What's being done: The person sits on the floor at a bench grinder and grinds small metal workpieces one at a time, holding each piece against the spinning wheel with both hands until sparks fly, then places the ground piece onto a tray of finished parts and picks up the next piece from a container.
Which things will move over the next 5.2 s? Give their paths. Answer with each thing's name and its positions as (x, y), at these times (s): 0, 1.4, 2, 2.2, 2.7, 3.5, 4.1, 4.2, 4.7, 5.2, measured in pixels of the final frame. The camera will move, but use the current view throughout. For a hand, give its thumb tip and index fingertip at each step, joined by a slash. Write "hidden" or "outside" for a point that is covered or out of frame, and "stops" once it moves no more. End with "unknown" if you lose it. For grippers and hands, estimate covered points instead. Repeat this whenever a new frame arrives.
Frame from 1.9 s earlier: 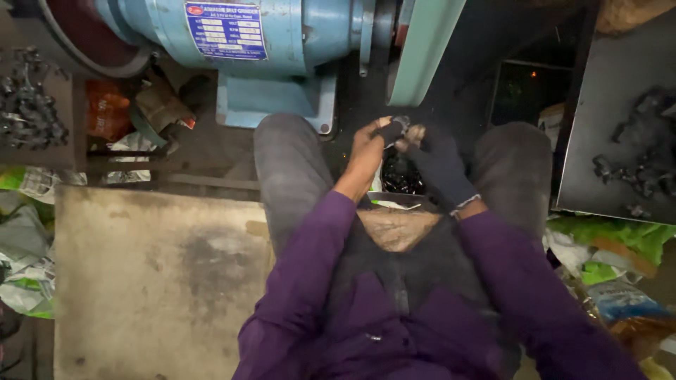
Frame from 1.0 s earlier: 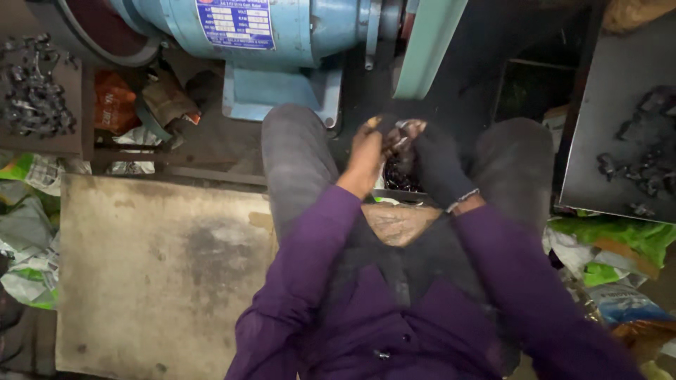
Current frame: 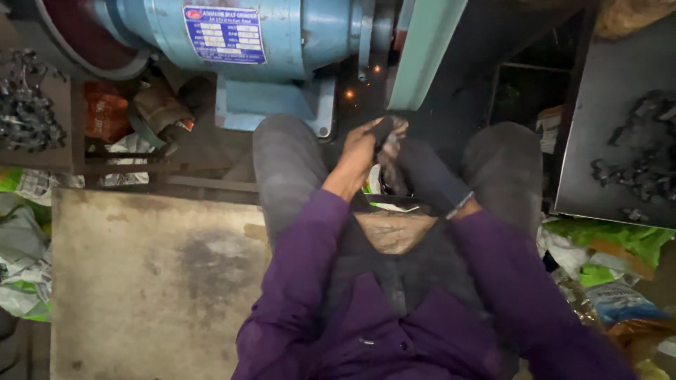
small metal workpiece: hidden hidden (399, 117) (402, 120) (402, 123) (412, 120) (406, 120) (407, 120) (396, 143) hidden
left hand: (386, 130)/(397, 126) (393, 159)/(407, 142) (384, 146)/(395, 127) (383, 148)/(391, 129) (392, 129)/(409, 125) (392, 145)/(398, 118) (386, 145)/(398, 128) (384, 142)/(392, 131) (378, 138)/(389, 128) (405, 186)/(429, 162)
right hand: (392, 147)/(387, 153) (458, 136)/(470, 118) (400, 129)/(394, 132) (401, 128)/(393, 132) (407, 134)/(401, 140) (421, 125)/(408, 126) (400, 146)/(394, 146) (398, 142)/(394, 148) (398, 148)/(402, 141) (489, 139)/(496, 132)

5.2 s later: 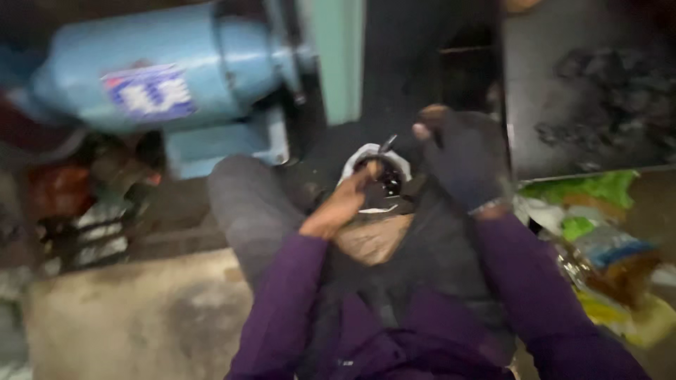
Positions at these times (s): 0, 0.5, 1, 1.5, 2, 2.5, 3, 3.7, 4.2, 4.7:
small metal workpiece: hidden hidden (339, 148) (356, 134) (354, 132) (359, 147) (363, 124) (350, 132) (366, 118) (429, 125)
left hand: (370, 191)/(387, 163) (382, 176)/(394, 154) (337, 165)/(338, 142) (345, 164)/(343, 142) (342, 146)/(355, 131) (342, 156)/(346, 139) (354, 142)/(361, 122) (341, 144)/(350, 135) (352, 145)/(354, 126) (392, 212)/(413, 170)
right hand: (432, 130)/(437, 121) (487, 112)/(496, 89) (353, 171)/(349, 173) (355, 143)/(348, 143) (359, 136)/(355, 139) (356, 160)/(353, 147) (373, 121)/(364, 127) (345, 149)/(343, 157) (372, 112)/(364, 121) (450, 126)/(442, 120)

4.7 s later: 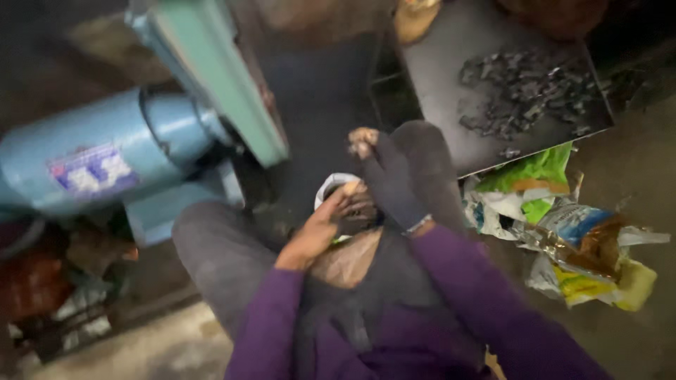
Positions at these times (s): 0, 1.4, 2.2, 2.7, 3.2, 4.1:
left hand: (347, 232)/(357, 190) (311, 244)/(317, 216) (321, 239)/(328, 210) (317, 224)/(316, 195) (315, 218)/(319, 188) (326, 222)/(324, 193)
right hand: (371, 145)/(366, 141) (513, 43)/(519, 48) (519, 98)/(534, 91) (478, 119)/(486, 102) (476, 111)/(509, 93) (459, 109)/(465, 100)

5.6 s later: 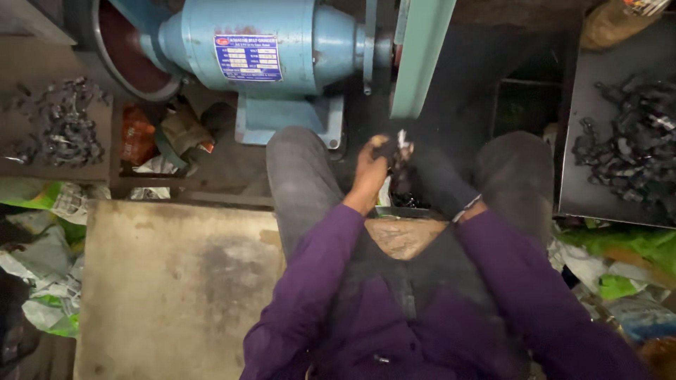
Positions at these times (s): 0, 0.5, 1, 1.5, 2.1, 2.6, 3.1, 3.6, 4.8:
small metal workpiece: (402, 140) (411, 134) (407, 134) (401, 153) (415, 137) (409, 133) (418, 135) (453, 144) hidden
left hand: (388, 162)/(394, 139) (392, 162)/(399, 138) (396, 136)/(412, 130) (388, 159)/(396, 141) (409, 149)/(415, 134) (397, 145)/(407, 135) (398, 153)/(407, 132) (429, 172)/(437, 140) (398, 156)/(402, 133)
right hand: (405, 150)/(399, 159) (408, 147)/(404, 141) (415, 133)/(411, 137) (407, 158)/(406, 146) (420, 148)/(416, 145) (401, 157)/(399, 163) (423, 129)/(419, 126) (457, 151)/(460, 136) (419, 156)/(420, 140)

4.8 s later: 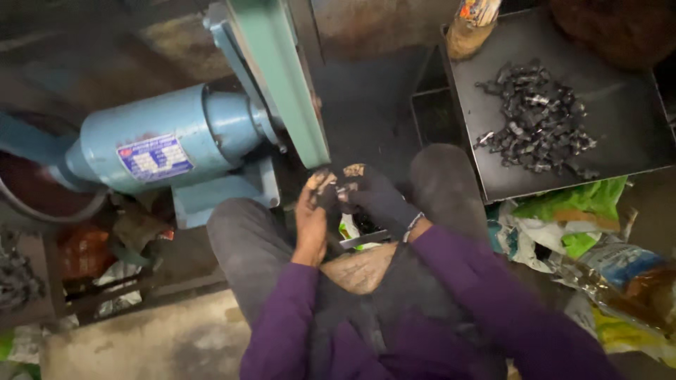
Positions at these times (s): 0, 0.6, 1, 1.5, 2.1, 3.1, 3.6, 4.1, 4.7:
small metal workpiece: (330, 182) (334, 169) (340, 173) (333, 174) (342, 174) (337, 175) (348, 157) hidden hidden
left hand: (331, 197)/(328, 175) (331, 196)/(338, 182) (335, 198)/(338, 175) (327, 176)/(339, 168) (334, 190)/(335, 170) (329, 182)/(337, 171) (340, 190)/(341, 166) (364, 245)/(369, 224) (330, 194)/(327, 182)
right hand: (346, 193)/(344, 177) (339, 176)/(337, 183) (343, 187)/(342, 176) (337, 168)/(338, 178) (343, 175)/(336, 179) (334, 190)/(332, 193) (350, 148)/(343, 153) (480, 93)/(488, 73) (343, 205)/(338, 195)

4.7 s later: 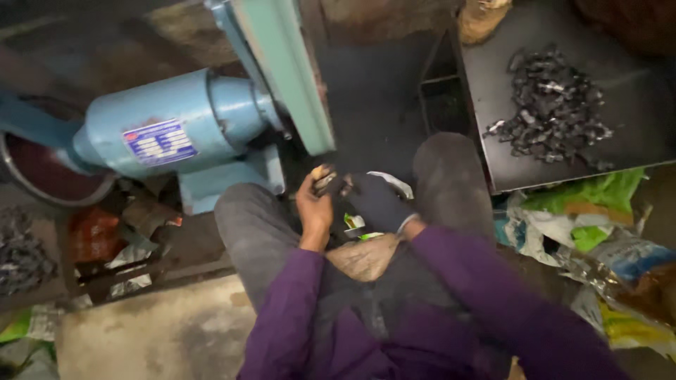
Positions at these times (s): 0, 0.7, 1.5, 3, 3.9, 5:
small metal workpiece: (328, 178) (345, 160) (338, 161) (340, 163) hidden hidden
left hand: (334, 182)/(331, 170) (338, 188)/(342, 168) (335, 171)/(343, 154) (334, 172)/(343, 165) (384, 246)/(414, 217) (353, 202)/(357, 177)
right hand: (347, 194)/(342, 184) (348, 169)/(343, 172) (340, 184)/(336, 175) (335, 181)/(339, 193) (487, 136)/(484, 121) (467, 99)/(477, 89)

